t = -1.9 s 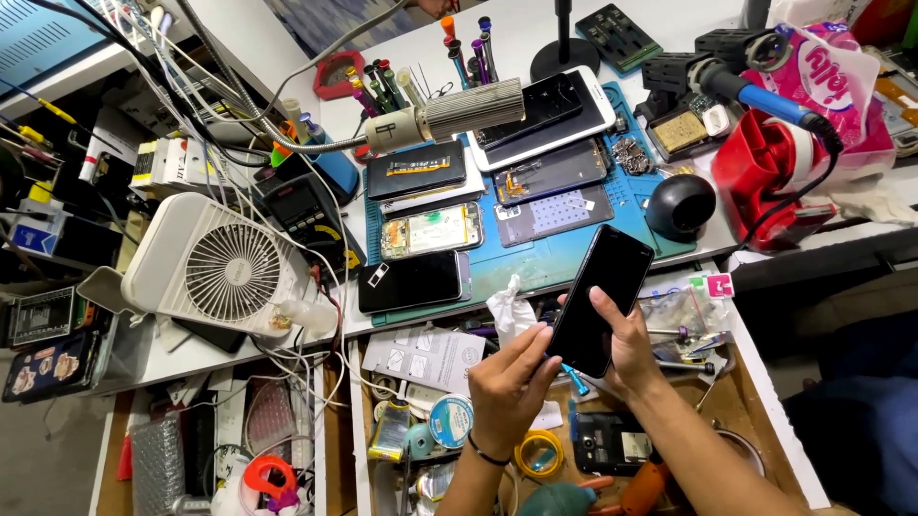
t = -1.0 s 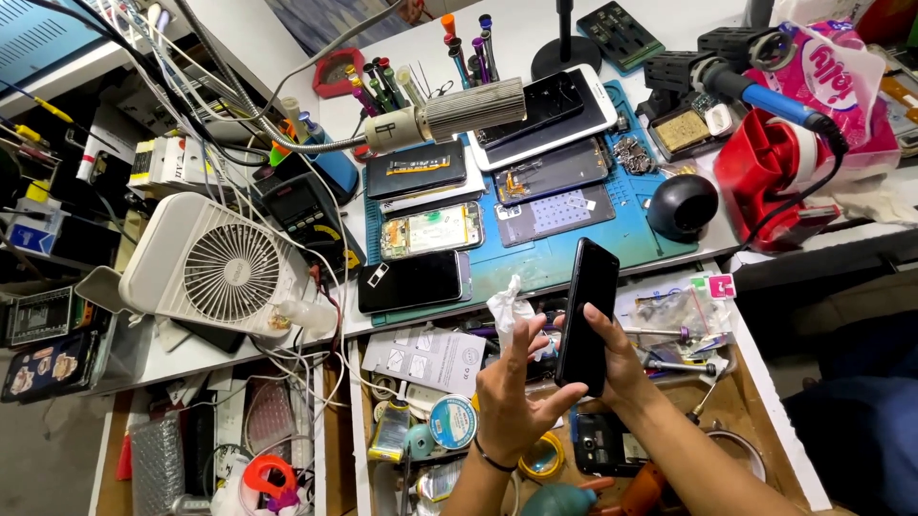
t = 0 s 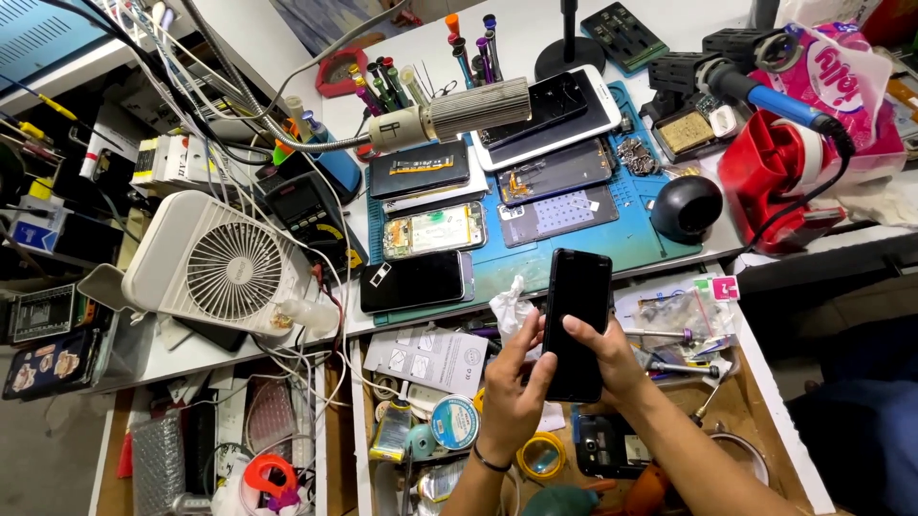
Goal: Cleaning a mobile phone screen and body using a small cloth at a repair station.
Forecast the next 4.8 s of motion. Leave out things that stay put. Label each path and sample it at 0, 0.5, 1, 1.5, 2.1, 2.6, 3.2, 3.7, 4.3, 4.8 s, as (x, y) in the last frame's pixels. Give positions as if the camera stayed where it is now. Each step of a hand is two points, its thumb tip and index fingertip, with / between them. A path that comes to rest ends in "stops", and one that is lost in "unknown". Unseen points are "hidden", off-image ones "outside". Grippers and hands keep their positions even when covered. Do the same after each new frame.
black smartphone: (577, 325) (546, 362) (551, 369) (553, 372) (575, 324) (596, 319) (589, 328) (557, 362) (597, 321) (567, 346)
left hand: (550, 358)/(534, 312) (507, 335)/(495, 303) (492, 336)/(497, 366) (517, 336)/(516, 340) (559, 365)/(536, 350) (583, 372)/(554, 328) (578, 364)/(561, 320) (551, 360)/(510, 303) (584, 375)/(565, 320) (568, 363)/(534, 305)
right hand: (565, 321)/(544, 318) (534, 364)/(524, 341) (540, 374)/(528, 358) (552, 336)/(532, 361) (598, 306)/(581, 292) (613, 285)/(599, 270) (597, 296)/(589, 276) (548, 330)/(541, 308) (608, 284)/(606, 268) (569, 310)/(563, 290)

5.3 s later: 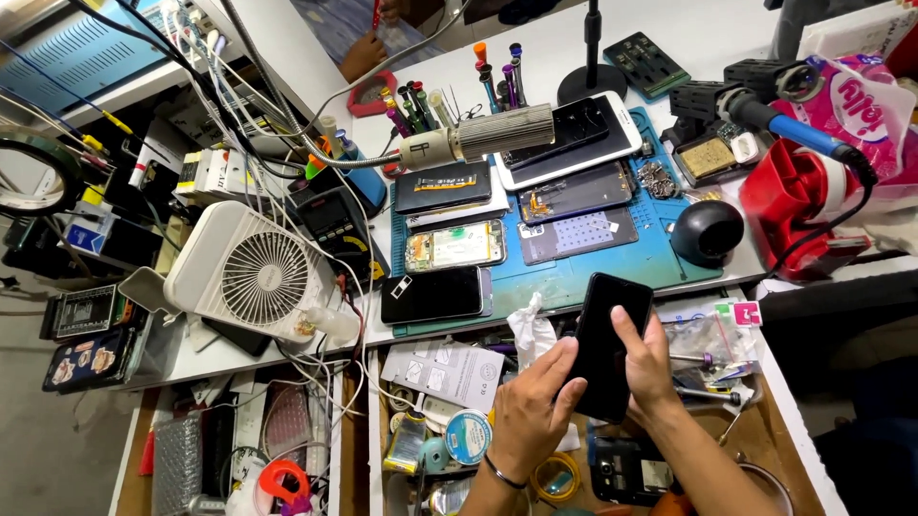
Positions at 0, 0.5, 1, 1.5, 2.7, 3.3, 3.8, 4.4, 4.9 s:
black smartphone: (608, 345) (609, 337) (594, 345) (590, 352) (622, 324) (642, 323) (634, 323) (617, 324) (613, 328)
crumpled white tissue cloth: (531, 331) (531, 331) (531, 331) (531, 331) (547, 346) (545, 304) (533, 300) stops
small clear plastic bottle: (333, 322) (333, 322) (333, 322) (333, 322) (333, 322) (333, 322) (333, 322) (322, 324) (451, 339)
left hand: (582, 380)/(575, 341) (584, 376)/(584, 369) (578, 381)/(572, 378) (583, 387)/(576, 380) (532, 344)/(524, 335) (515, 326)/(521, 306) (528, 323)/(536, 298) (342, 319)/(304, 314) (481, 359)/(455, 338)
right hand: (617, 309)/(613, 297) (624, 307)/(628, 282) (601, 332)/(599, 317) (592, 341)/(589, 325) (657, 310)/(651, 296) (668, 295)/(663, 278) (660, 300)/(658, 282) (648, 307)/(647, 290) (644, 313)/(641, 299)

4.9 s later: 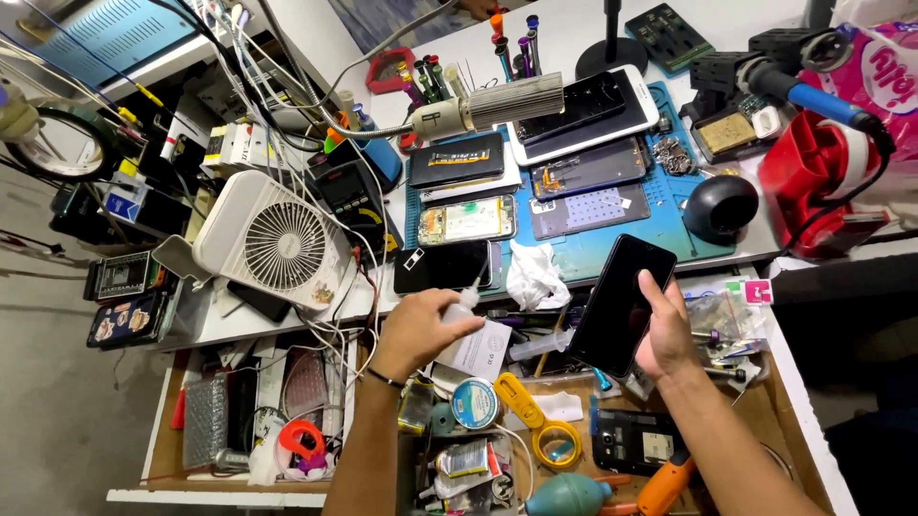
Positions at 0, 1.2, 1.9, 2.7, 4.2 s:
black smartphone: (622, 305) (626, 302) (623, 306) (617, 312) (604, 348)
crumpled white tissue cloth: (535, 277) (535, 277) (535, 277) (556, 286) (548, 320)
small clear plastic bottle: (459, 307) (468, 309) (331, 293) (353, 296) (353, 296)
left hand: (488, 326)/(463, 307) (495, 323)/(479, 308) (356, 290)/(303, 281) (545, 280)/(536, 283) (551, 296)/(547, 297)
right hand: (654, 291)/(652, 277) (649, 277)/(647, 260) (652, 288)/(651, 272) (638, 282)/(632, 263) (608, 305)/(594, 285)

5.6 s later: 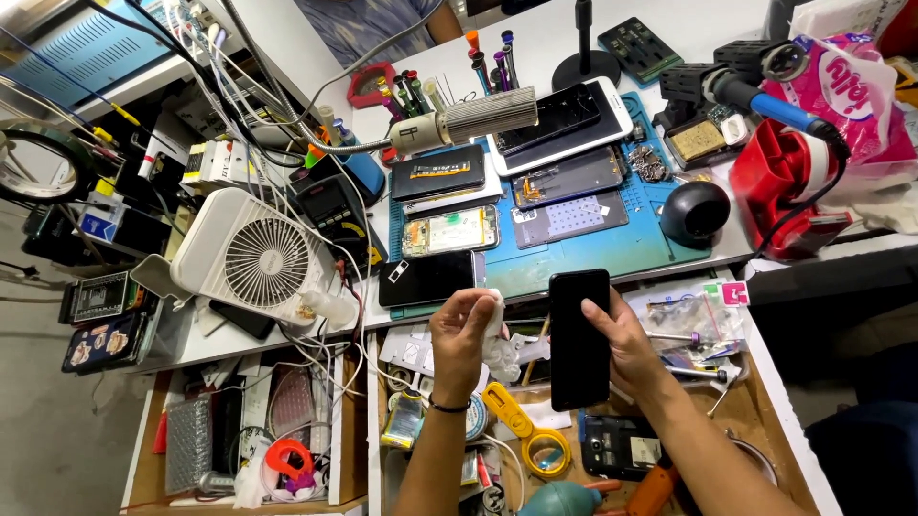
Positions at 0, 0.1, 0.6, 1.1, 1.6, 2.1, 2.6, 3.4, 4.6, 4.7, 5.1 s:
black smartphone: (579, 338) (577, 336) (565, 339) (562, 341) (562, 348) (559, 352) (561, 351) (559, 349) (557, 358) stops
crumpled white tissue cloth: (496, 338) (498, 334) (505, 330) (507, 342) (500, 354) (493, 358) (465, 367) (497, 354) (511, 349) stops
left hand: (494, 302)/(497, 294) (501, 304)/(491, 283) (526, 314)/(522, 297) (535, 314)/(533, 303) (530, 318)/(530, 307) (524, 320)/(524, 307) (495, 332)/(498, 302) (530, 322)/(529, 311) (552, 321)/(542, 319) stops
right hand: (583, 306)/(576, 290) (575, 311)/(573, 296) (549, 331)/(549, 327) (552, 337)/(552, 329) (548, 341)/(546, 331) (541, 344)/(539, 335) (543, 339)/(539, 330) (548, 343)/(545, 332) (539, 355)/(540, 343) stops

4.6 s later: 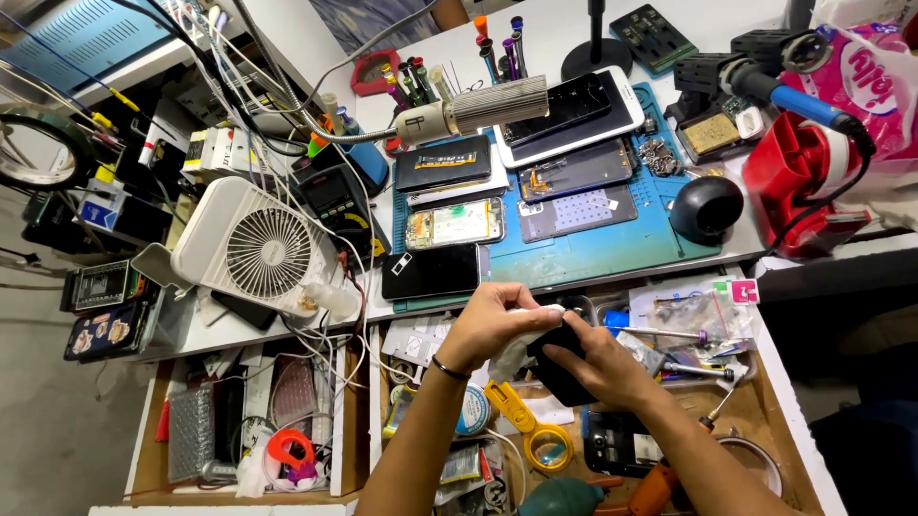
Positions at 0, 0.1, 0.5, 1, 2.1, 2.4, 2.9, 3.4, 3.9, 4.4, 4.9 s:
black smartphone: (564, 358) (565, 360) (566, 365) (562, 378) (563, 283) (629, 289) (622, 305) (622, 310) (618, 311) (625, 305) (632, 300)
crumpled white tissue cloth: (516, 348) (518, 350) (519, 349) (527, 351) (513, 344) (567, 348) (551, 376) (543, 363) (541, 358) (521, 366) (568, 390)
left hand: (559, 321)/(549, 319) (564, 318)/(555, 315) (565, 324)/(555, 322) (579, 325)/(563, 325) (509, 294)/(507, 309) (585, 346)/(583, 338) (550, 367)/(545, 353) (551, 325)/(552, 326) (546, 312)/(545, 311) (505, 321)/(506, 312) (572, 344)/(556, 349)
right hand: (545, 355)/(546, 343) (544, 349)/(547, 341) (543, 351)/(546, 344) (543, 366)/(550, 361) (681, 282)/(619, 271) (625, 286)/(600, 291) (612, 310)/(601, 301) (583, 331)/(588, 307) (583, 321)/(592, 313) (613, 311)/(605, 300) (623, 292)/(602, 290)

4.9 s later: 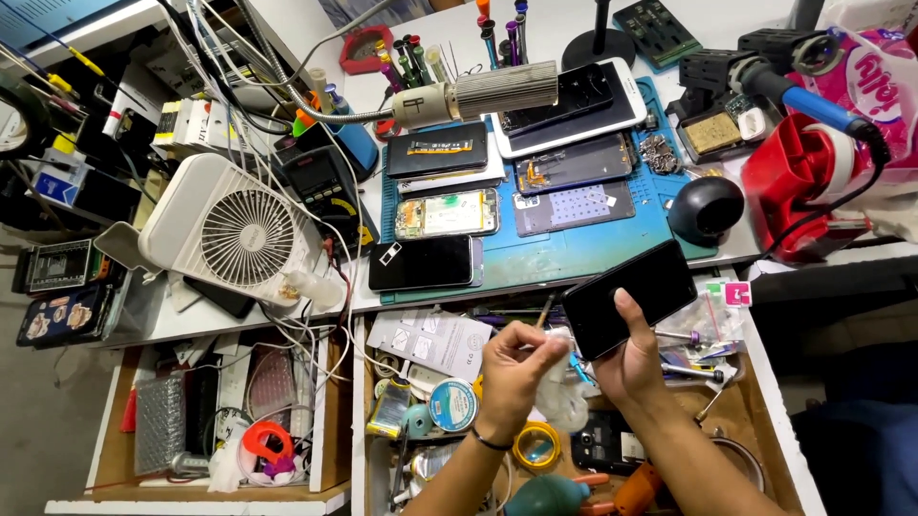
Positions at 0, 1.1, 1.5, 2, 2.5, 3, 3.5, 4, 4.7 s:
black smartphone: (628, 300) (635, 298) (632, 297) (622, 301) (641, 297) (665, 303) (650, 298) (640, 301) (618, 305)
crumpled white tissue cloth: (561, 390) (574, 349) (560, 346) (557, 325) (561, 362) (584, 378) (569, 383) (560, 369) (552, 323)
left hand: (566, 343)/(550, 347) (587, 309)/(567, 270) (577, 307)/(567, 277) (568, 279)/(565, 274) (565, 311)/(562, 301) (583, 329)/(584, 324) (585, 354)/(579, 342) (569, 343)/(562, 335) (563, 270)/(561, 275)
right hand: (620, 291)/(597, 288) (621, 286)/(603, 284) (610, 296)/(615, 278) (609, 289)/(600, 282) (630, 284)/(619, 278) (642, 296)/(639, 302) (642, 283)/(618, 280) (638, 285)/(622, 291) (608, 294)/(598, 296)

